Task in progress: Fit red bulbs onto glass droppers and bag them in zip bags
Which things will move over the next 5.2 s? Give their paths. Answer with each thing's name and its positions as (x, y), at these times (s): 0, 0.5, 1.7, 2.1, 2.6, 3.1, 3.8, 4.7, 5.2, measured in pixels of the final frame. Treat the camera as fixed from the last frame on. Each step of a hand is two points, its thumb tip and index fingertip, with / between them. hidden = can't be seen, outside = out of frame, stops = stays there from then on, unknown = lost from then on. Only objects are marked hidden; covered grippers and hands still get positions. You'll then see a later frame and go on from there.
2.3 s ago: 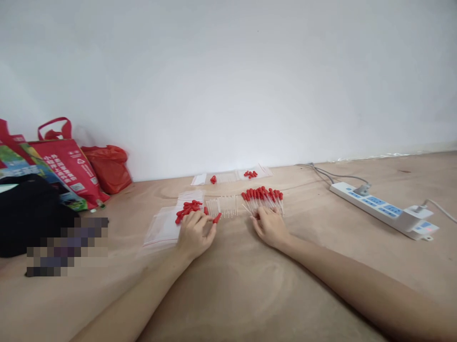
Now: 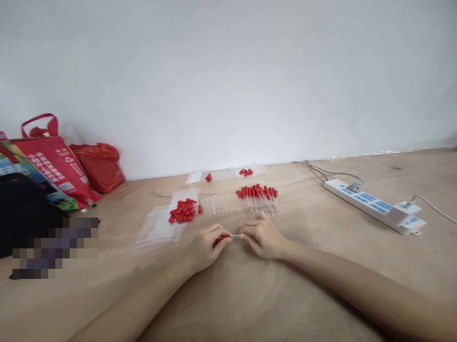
red rubber bulb: hidden hidden hidden hidden hidden (220, 230) (226, 229) (226, 239) (226, 241)
glass dropper tube: hidden hidden hidden hidden (254, 215) (248, 217) (241, 227) (241, 236) (242, 238)
left hand: (229, 238)/(231, 242) (222, 235)/(225, 234) (203, 218)/(202, 216) (199, 214)/(201, 211) (199, 212)/(204, 211) (225, 238)/(226, 224) (228, 230)/(230, 233) (230, 239)/(235, 243) (231, 242)/(233, 246)
right hand: (242, 237)/(242, 242) (260, 196)/(258, 195) (230, 203)/(233, 203) (232, 201)/(236, 202) (259, 220)/(262, 223) (257, 222)/(251, 221) (251, 230)/(246, 230) (249, 234)/(243, 235) (249, 237)/(247, 242)

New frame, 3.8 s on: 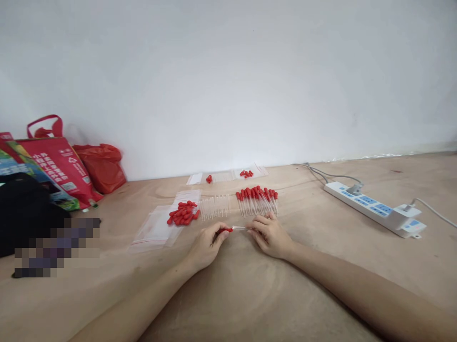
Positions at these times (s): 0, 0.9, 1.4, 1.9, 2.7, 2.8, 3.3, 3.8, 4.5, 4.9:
red rubber bulb: (226, 230) (226, 240) (226, 242) (226, 243) hidden hidden hidden hidden hidden hidden
glass dropper tube: (241, 228) (241, 237) (242, 239) (239, 241) hidden hidden hidden hidden hidden hidden
red rubber bulb: hidden hidden hidden hidden hidden hidden hidden (205, 212) (225, 231) (229, 232)
glass dropper tube: hidden hidden hidden hidden hidden hidden hidden (231, 193) (245, 228) (242, 231)
left hand: (228, 231)/(230, 234) (230, 240)/(235, 244) (232, 243)/(233, 247) (233, 242)/(234, 246) (220, 232)/(221, 234) (220, 233)/(221, 233) (196, 217)/(194, 216) (202, 216)/(203, 216) (227, 232)/(229, 234) (231, 234)/(232, 236)
right hand: (251, 231)/(246, 231) (250, 236)/(243, 236) (249, 239)/(247, 244) (244, 240)/(246, 247) (236, 202)/(237, 198) (236, 203)/(237, 201) (231, 203)/(232, 205) (236, 200)/(238, 200) (255, 231)/(252, 231) (252, 235)/(249, 234)

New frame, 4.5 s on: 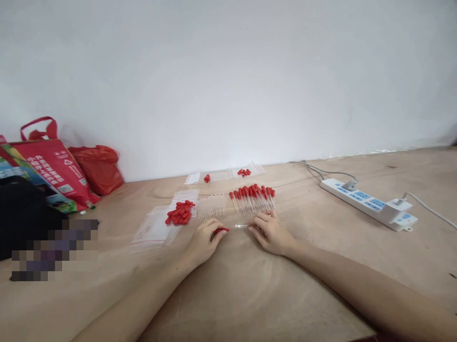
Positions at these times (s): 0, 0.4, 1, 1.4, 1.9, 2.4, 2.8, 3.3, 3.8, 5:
red rubber bulb: (223, 229) (227, 230) (226, 240) (227, 244) (230, 246) (237, 207) (233, 195) hidden hidden hidden
glass dropper tube: (243, 226) (240, 229) (240, 237) (241, 241) (239, 245) (247, 215) hidden hidden hidden hidden
left hand: (225, 230)/(227, 232) (229, 232)/(230, 234) (231, 239)/(235, 244) (234, 244)/(235, 247) (234, 245)/(235, 249) (218, 228)/(218, 225) (217, 230)/(219, 231) (206, 221)/(206, 220) (187, 213)/(182, 214) (216, 229)/(223, 228)
right hand: (252, 229)/(249, 229) (250, 232)/(247, 232) (252, 233)/(246, 238) (248, 239)/(248, 244) (243, 240)/(245, 253) (248, 219)/(247, 222) (238, 198)/(238, 198) (227, 201)/(230, 204) (223, 202)/(227, 205) (260, 222)/(252, 221)

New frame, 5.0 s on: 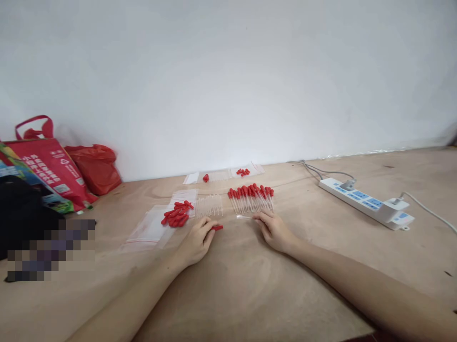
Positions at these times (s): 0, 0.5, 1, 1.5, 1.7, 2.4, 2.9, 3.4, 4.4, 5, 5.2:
red rubber bulb: (217, 227) (222, 226) (223, 232) (224, 241) (224, 244) (231, 224) hidden hidden hidden hidden hidden
glass dropper tube: (245, 217) (238, 226) (237, 231) (239, 238) (240, 239) (244, 231) hidden hidden hidden hidden hidden
red rubber bulb: hidden hidden hidden hidden hidden hidden hidden hidden (194, 202) (180, 205) (206, 222)
left hand: (215, 229)/(222, 228) (222, 228)/(226, 229) (226, 233)/(230, 235) (230, 242)/(232, 245) (231, 243)/(233, 247) (222, 233)/(224, 223) (221, 235)/(224, 234) (220, 232)/(221, 234) (189, 202)/(193, 201) (181, 212)/(184, 211) (204, 224)/(210, 222)
right hand: (259, 222)/(251, 220) (249, 228)/(248, 232) (248, 233)/(244, 236) (249, 236)/(246, 240) (247, 238)/(247, 243) (249, 234)/(251, 239) (239, 199)/(242, 206) (225, 206)/(229, 208) (221, 201)/(223, 206) (252, 214)/(256, 218) (254, 218)/(255, 220)

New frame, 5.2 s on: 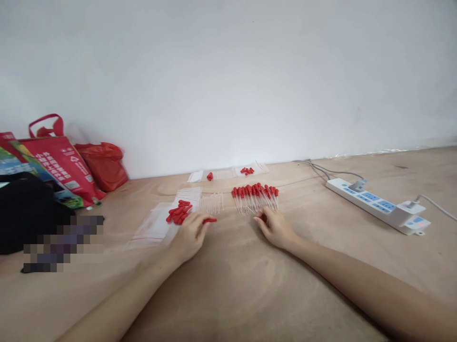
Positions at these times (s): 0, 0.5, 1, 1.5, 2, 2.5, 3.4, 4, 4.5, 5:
red rubber bulb: (210, 220) (224, 228) (226, 229) (225, 234) (225, 237) (225, 238) (226, 232) (225, 237) (229, 221) (247, 190)
glass dropper tube: (251, 216) (245, 218) (239, 229) (239, 234) (239, 236) (238, 237) (243, 230) (239, 235) (244, 224) hidden
left hand: (208, 223)/(213, 221) (225, 229)/(228, 231) (227, 231)/(230, 233) (230, 237)/(233, 232) (231, 241)/(231, 239) (232, 240)/(234, 239) (229, 236)/(232, 233) (231, 239)/(233, 241) (225, 235)/(227, 219) (225, 235)/(231, 228)
right hand: (258, 218)/(258, 220) (253, 224)/(250, 224) (247, 233)/(243, 232) (247, 234)/(242, 235) (246, 236)/(241, 235) (243, 236)/(241, 239) (245, 232)/(245, 234) (240, 235)/(241, 241) (248, 228)/(246, 228) (249, 196)/(248, 195)

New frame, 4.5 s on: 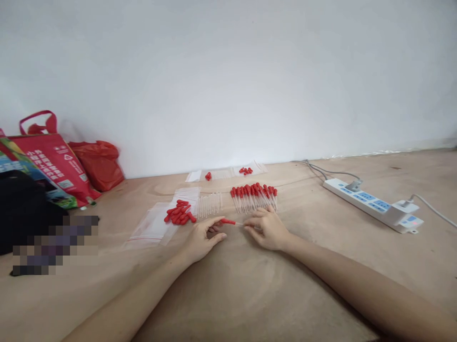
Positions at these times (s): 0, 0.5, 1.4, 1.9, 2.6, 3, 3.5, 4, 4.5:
red rubber bulb: (228, 221) (246, 190) hidden hidden hidden hidden hidden hidden hidden
red rubber bulb: hidden hidden hidden (204, 220) (221, 230) (225, 231) (225, 239) (225, 242) (223, 233)
glass dropper tube: hidden hidden hidden hidden (238, 227) (238, 230) (239, 235) (238, 239) (238, 231)
left hand: (225, 235)/(226, 219) (224, 235)/(230, 228) (198, 220)/(194, 216) (206, 221)/(211, 214) (227, 232)/(229, 231) (228, 233)/(233, 235) (231, 239)/(233, 242) (233, 243)/(233, 244) (229, 236)/(231, 229)
right hand: (248, 228)/(245, 228) (248, 196)/(247, 195) (223, 200)/(225, 199) (235, 206)/(232, 199) (247, 230)/(244, 231) (247, 232)/(243, 233) (247, 234)/(243, 236) (242, 237)/(245, 243) (246, 232)/(241, 232)

